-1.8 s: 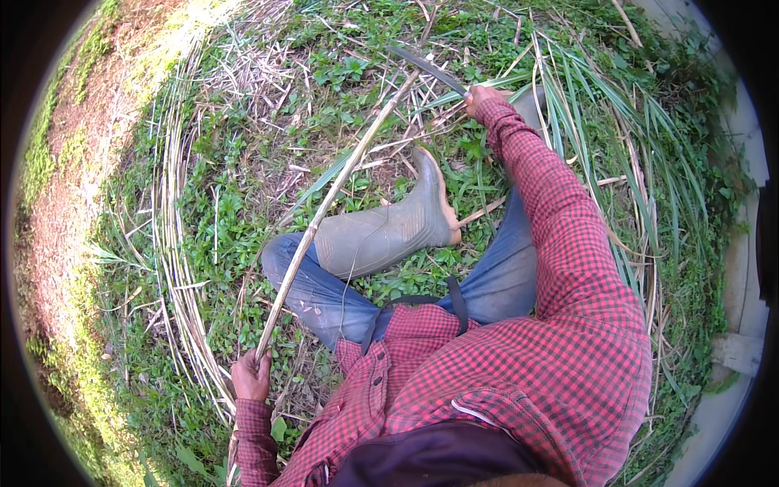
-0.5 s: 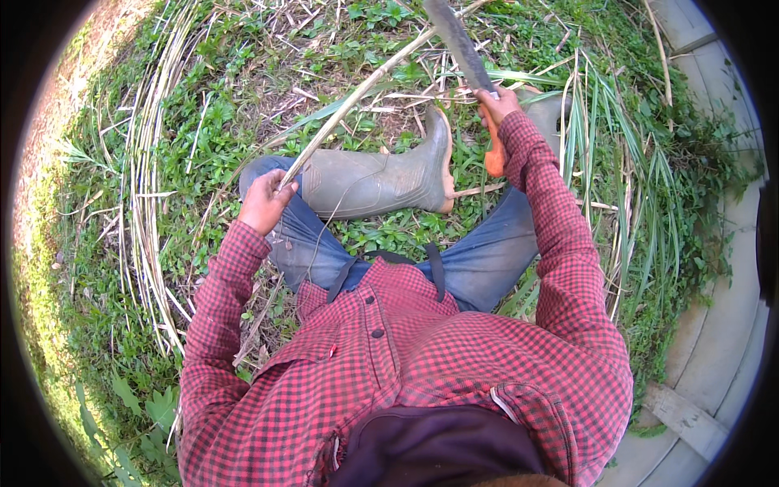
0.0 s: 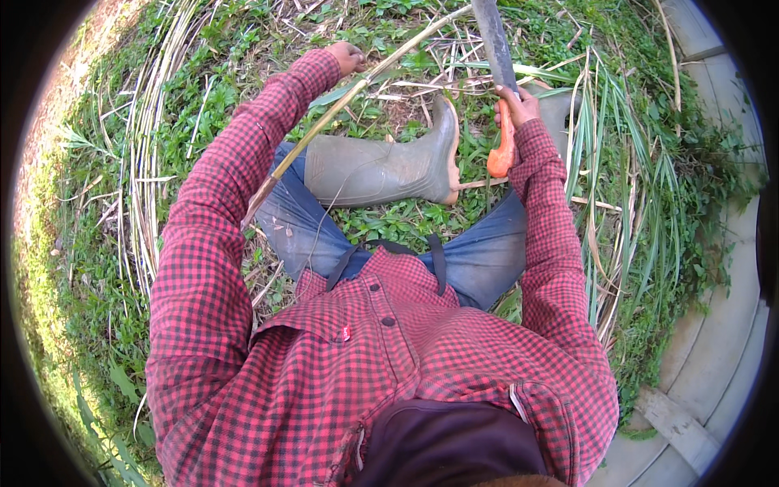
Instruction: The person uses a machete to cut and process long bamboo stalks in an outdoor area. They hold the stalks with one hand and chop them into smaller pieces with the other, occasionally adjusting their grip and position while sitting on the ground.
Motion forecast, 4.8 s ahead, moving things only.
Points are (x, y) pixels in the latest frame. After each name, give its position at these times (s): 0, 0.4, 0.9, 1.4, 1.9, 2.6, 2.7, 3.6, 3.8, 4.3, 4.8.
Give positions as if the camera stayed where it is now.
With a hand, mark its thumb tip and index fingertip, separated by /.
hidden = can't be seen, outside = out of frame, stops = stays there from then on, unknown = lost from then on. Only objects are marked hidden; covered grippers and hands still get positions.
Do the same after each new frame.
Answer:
machete with orange handle: (502, 73) (488, 112) (486, 102) (459, 109) (472, 112) (443, 118) (434, 126) (351, 107) (419, 51) (397, 100) (423, 55)
long bamboo stalk: (304, 140) (304, 140) (253, 157) (225, 150) (95, 62) (288, 90) (272, 102) (236, 165) (238, 164) (279, 177) (258, 157)
left hand: (360, 54)/(360, 58) (202, 263)/(197, 253) (235, 187)/(221, 194) (196, 190)/(184, 201) unknown
right hand: (499, 87)/(499, 91) (481, 126)/(481, 126) (478, 131)/(478, 130) (462, 151)/(462, 140) (477, 158)/(480, 144) (447, 166)/(454, 139) (441, 173)/(446, 148) (382, 121)/(380, 97) (432, 79)/(431, 65) (438, 101)/(430, 82) (445, 77)/(448, 63)

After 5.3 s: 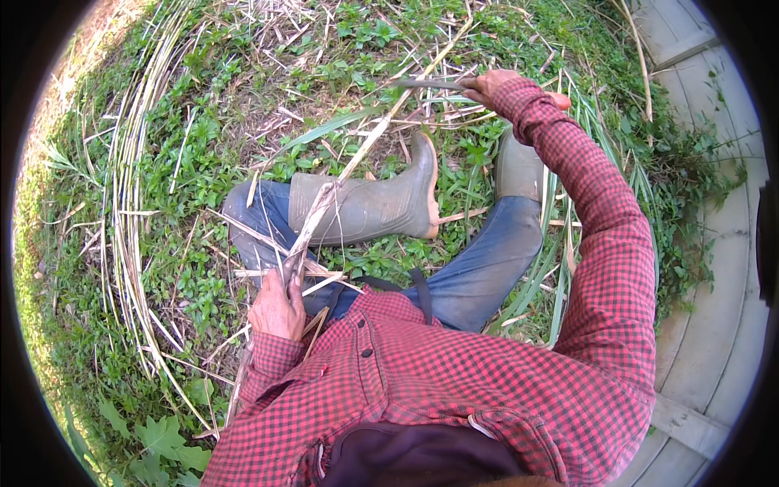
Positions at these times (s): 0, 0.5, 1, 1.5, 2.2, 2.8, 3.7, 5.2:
machete with orange handle: (453, 85) (442, 87) (324, 122) (290, 75) (336, 42) (358, 37) (367, 56) (354, 168)
long bamboo stalk: (304, 237) (288, 231) (203, 185) (161, 145) (173, 160) (179, 160) (211, 144) (174, 190)
left hand: (293, 288)/(278, 284) (278, 276)/(261, 273) (190, 236)/(173, 223) (131, 225)/(124, 203) (147, 237)/(140, 210) (151, 235)/(142, 208) (193, 191)/(186, 172) (203, 317)/(193, 299)
right hand: (459, 94)/(456, 84) (463, 102)/(460, 91) (346, 148)/(346, 122) (323, 102)/(325, 72) (357, 74)/(365, 53) (380, 70)/(386, 55) (367, 94)/(375, 75) (381, 219)/(378, 188)

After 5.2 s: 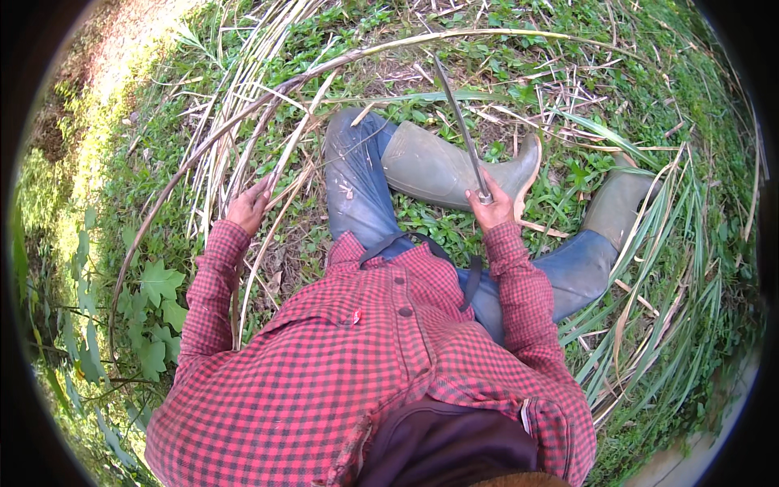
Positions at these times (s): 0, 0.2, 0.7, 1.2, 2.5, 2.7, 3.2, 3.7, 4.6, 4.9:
machete with orange handle: (466, 136) (460, 122) (375, 20) (446, 51) (557, 63) (563, 67) (485, 45) (461, 107) (437, 111) (441, 119)
long bamboo stalk: (298, 80) (301, 97) (285, 70) (361, 122) outside (359, 6) outside (358, 21) (322, 113) (322, 113)
bunch of dry leaves and sheaths: (258, 183) (240, 191) (192, 144) (250, 97) (276, 37) (267, 55) (283, 24) (277, 49) (191, 115) (214, 299)
left hand: (267, 193)/(268, 177) (240, 194)/(243, 182) (180, 148)/(191, 131) (247, 102)/(254, 86) (266, 49)/(259, 46) (277, 57)/(261, 63) (296, 23)/(275, 46) (298, 42)/(287, 62) (187, 116)/(179, 120) (210, 312)/(202, 303)
right hand: (470, 194)/(480, 165) (469, 180)/(477, 148) (401, 41)/(397, 21) (481, 88)/(474, 70) (549, 76)/(538, 77) (559, 74)/(547, 73) (470, 44)/(465, 47) (461, 116)/(454, 126) (425, 119)/(424, 123) (430, 123)/(429, 127)

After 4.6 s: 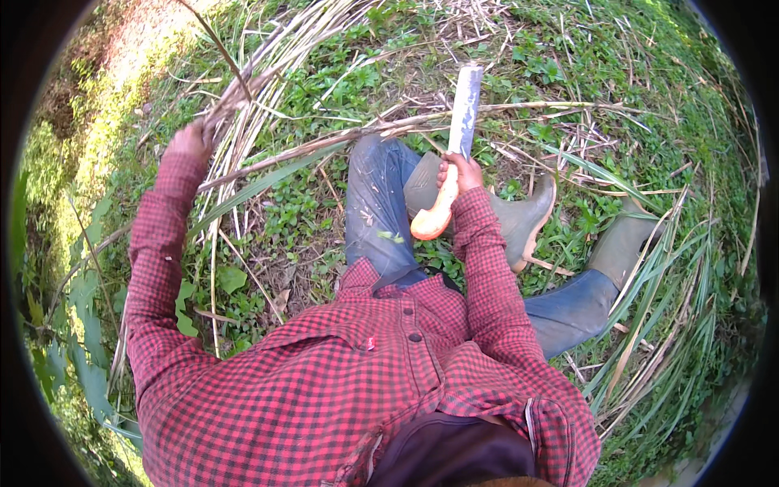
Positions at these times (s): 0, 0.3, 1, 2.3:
machete with orange handle: (459, 146) (462, 155) (523, 179) (474, 131)
long bamboo stalk: (347, 136) (347, 136) (344, 119) (354, 84)
bunch of dry leaves and sheaths: (213, 122) (217, 308) hidden hidden
left hand: (210, 123)/(200, 125) (213, 321)/(205, 311) (178, 176)/(193, 164) (128, 167)/(137, 156)
right hand: (448, 153)/(445, 157) (452, 158)/(450, 161) (517, 188)/(518, 182) (471, 133)/(462, 135)

